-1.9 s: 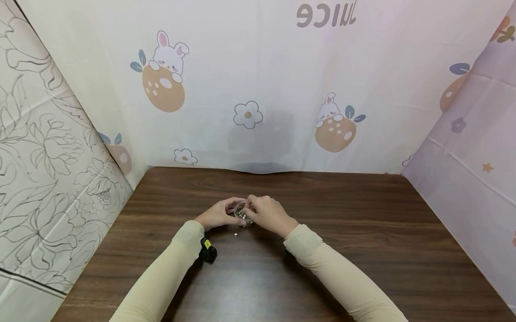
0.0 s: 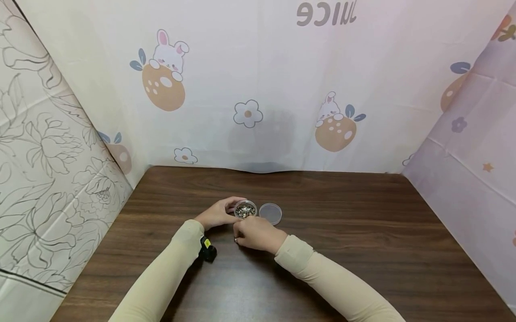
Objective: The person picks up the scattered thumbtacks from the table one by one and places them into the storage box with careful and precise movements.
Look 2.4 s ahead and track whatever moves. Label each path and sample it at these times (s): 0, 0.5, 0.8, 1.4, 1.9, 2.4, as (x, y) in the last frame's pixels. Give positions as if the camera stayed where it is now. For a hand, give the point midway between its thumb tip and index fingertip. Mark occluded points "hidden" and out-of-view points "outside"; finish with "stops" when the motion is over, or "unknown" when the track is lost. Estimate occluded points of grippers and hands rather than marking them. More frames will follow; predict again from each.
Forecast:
right hand: (244, 242) (243, 242) (244, 227) (251, 210) (253, 211) (254, 220)

